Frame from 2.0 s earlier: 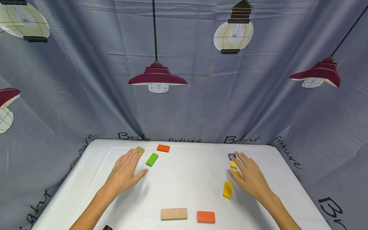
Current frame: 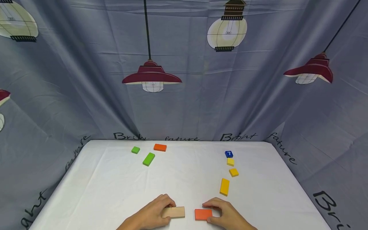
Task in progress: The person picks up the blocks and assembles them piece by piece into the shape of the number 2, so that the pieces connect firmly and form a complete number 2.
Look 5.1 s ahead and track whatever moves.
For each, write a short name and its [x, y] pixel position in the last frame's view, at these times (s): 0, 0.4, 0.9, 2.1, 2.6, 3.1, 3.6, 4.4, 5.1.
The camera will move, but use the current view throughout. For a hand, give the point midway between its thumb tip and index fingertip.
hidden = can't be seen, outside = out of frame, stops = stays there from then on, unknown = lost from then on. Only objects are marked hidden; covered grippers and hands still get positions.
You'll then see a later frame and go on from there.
long natural wood block: [172, 213] [172, 207] [170, 195] stops
orange rectangular block: [204, 215] [203, 214] [203, 214] [194, 199] [190, 196] stops
left hand: [176, 215] [175, 210] [173, 198] [173, 197] [174, 198] [173, 198] [173, 198] [160, 170] [151, 159]
right hand: [207, 215] [206, 217] [206, 218] [197, 201] [193, 197] [190, 198] [185, 197] stops

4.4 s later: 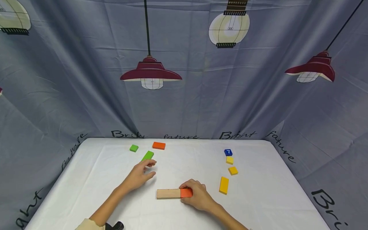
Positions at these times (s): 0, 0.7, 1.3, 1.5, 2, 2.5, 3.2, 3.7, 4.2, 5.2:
green rectangular block: [148, 157] [148, 157] [148, 157] [148, 157] [152, 160] [164, 168] [172, 178] stops
left hand: [159, 168] [150, 158] [151, 158] [151, 159] [155, 161] [167, 169] [176, 179] stops

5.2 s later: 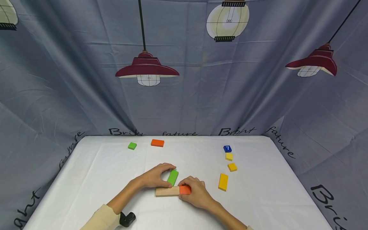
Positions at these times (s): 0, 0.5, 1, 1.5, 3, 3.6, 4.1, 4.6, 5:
yellow rectangular block: [223, 181] [223, 181] [223, 181] [223, 181] [223, 181] [223, 181] [223, 182] [223, 180] [215, 174]
left hand: [178, 178] [175, 178] [176, 188] stops
right hand: [182, 193] [181, 193] [181, 193] [182, 193] [229, 177] [229, 181] [228, 183] [229, 181] [221, 175]

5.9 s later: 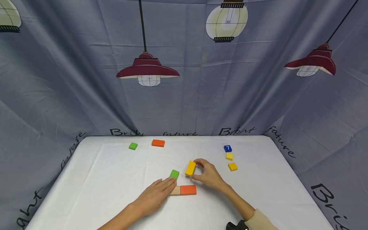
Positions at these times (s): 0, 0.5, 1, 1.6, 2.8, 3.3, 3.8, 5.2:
yellow rectangular block: [190, 169] [185, 168] [182, 166] [180, 165] stops
small golden-yellow square block: [233, 167] [233, 167] [233, 167] [233, 167] [233, 167] [233, 167] [232, 166] [208, 153]
right hand: [195, 170] [190, 170] [187, 167] [185, 167] [184, 165] [207, 160] [232, 168] [213, 154]

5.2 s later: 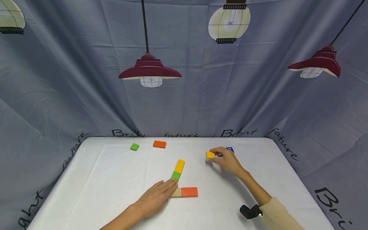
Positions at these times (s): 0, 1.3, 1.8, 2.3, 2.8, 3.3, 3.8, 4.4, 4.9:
small golden-yellow square block: [210, 155] [185, 154] [183, 155] stops
right hand: [215, 156] [188, 155] [187, 156] [186, 157] [187, 158] [187, 158] [204, 152] [237, 156] [238, 160]

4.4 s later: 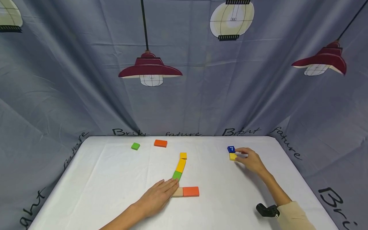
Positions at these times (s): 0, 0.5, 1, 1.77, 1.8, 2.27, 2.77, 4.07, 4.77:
small pale-yellow square block: [233, 157] [233, 157] [230, 158] [202, 143] [201, 143] [188, 146] [183, 147] stops
right hand: [239, 155] [240, 159] [236, 159] [207, 143] [206, 143] [193, 145] [188, 148] [186, 149] [191, 146]

